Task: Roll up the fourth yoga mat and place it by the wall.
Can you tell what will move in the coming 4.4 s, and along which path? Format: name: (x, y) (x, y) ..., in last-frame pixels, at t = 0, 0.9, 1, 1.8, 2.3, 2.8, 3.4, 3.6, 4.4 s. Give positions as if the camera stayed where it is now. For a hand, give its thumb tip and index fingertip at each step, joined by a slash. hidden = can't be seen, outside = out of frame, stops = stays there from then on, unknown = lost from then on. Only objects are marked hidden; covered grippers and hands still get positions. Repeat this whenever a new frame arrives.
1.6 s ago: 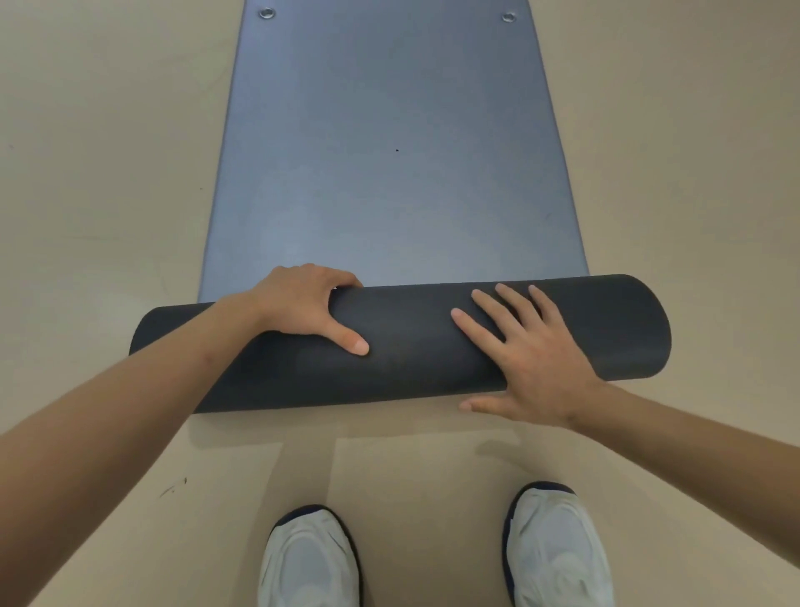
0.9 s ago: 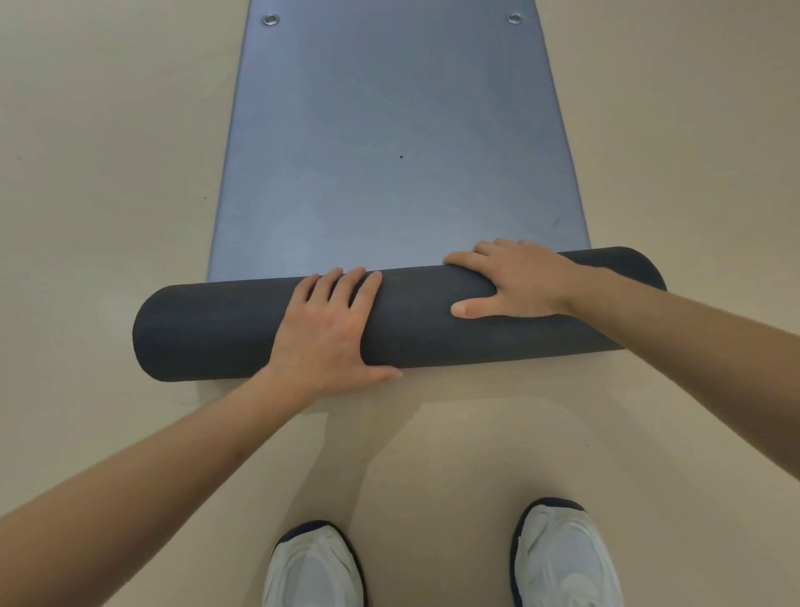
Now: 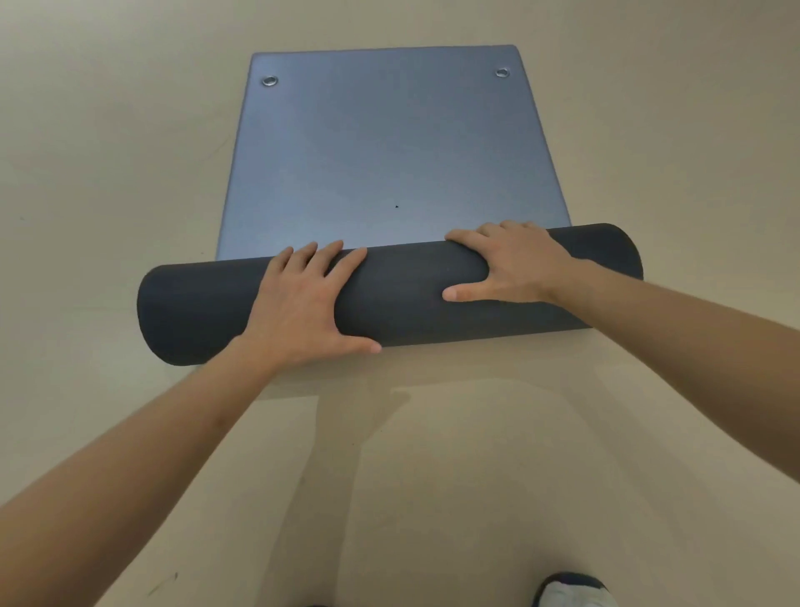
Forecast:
blue and black yoga mat: (394, 263) (419, 386) (420, 387) (414, 345) (412, 306) (414, 317) (417, 356) (411, 342) (404, 277)
left hand: (386, 344)/(361, 250) (398, 467)/(389, 388) (398, 454)/(390, 381) (381, 453)/(372, 336) (367, 368)/(371, 284) (369, 371)/(372, 303) (364, 380)/(375, 323) (362, 339)/(357, 283) (368, 350)/(364, 243)
right hand: (444, 288)/(451, 237) (486, 422)/(475, 371) (478, 411)/(473, 343) (450, 383)/(434, 311) (443, 374)/(450, 278) (473, 379)/(455, 275) (471, 384)/(474, 307) (462, 411)/(462, 299) (437, 338)/(437, 235)

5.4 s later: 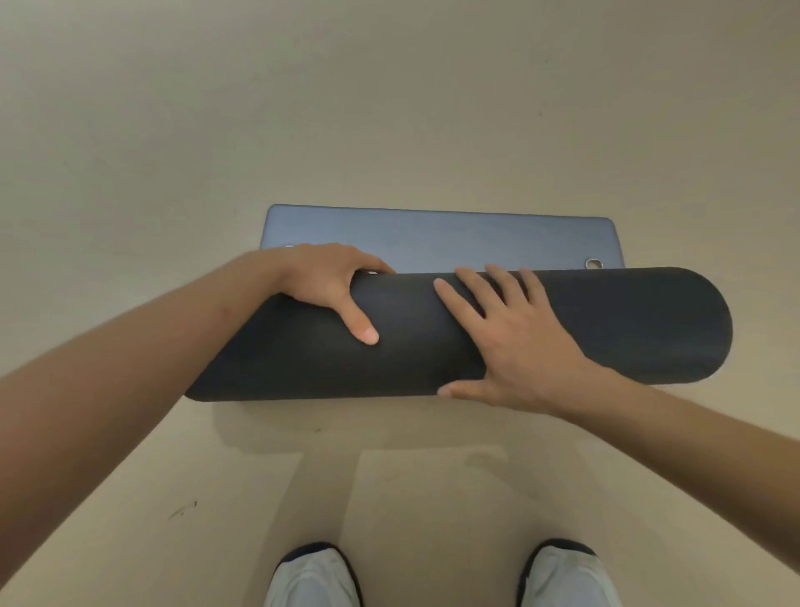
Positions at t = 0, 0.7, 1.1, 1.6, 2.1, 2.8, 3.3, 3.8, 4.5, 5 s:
blue and black yoga mat: (444, 325) (436, 273) (430, 254) (460, 227) (483, 226) (448, 184) (410, 81) hidden hidden hidden
left hand: (380, 340)/(400, 284) (365, 309)/(350, 229) (361, 282)/(345, 199) (259, 277)/(180, 224) (293, 283)/(230, 234) (290, 266)/(254, 255) (242, 155)/(158, 158) unknown
right hand: (437, 389)/(445, 285) (408, 302)/(418, 234) (406, 318)/(412, 210) (398, 275)/(400, 180) (363, 316)/(355, 217) (331, 239)/(338, 167) (292, 164)/(344, 71) unknown

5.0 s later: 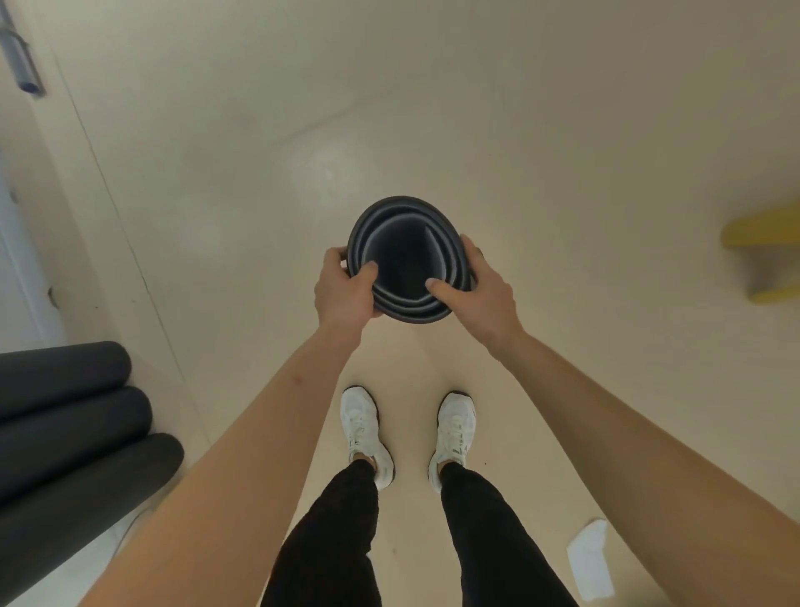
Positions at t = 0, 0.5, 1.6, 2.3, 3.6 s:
blue and black yoga mat: (408, 259) (348, 243) outside outside outside
left hand: (371, 264)/(359, 255) (326, 269)/(308, 260) outside outside outside
right hand: (428, 278)/(455, 234) (380, 257)/(378, 210) outside outside outside

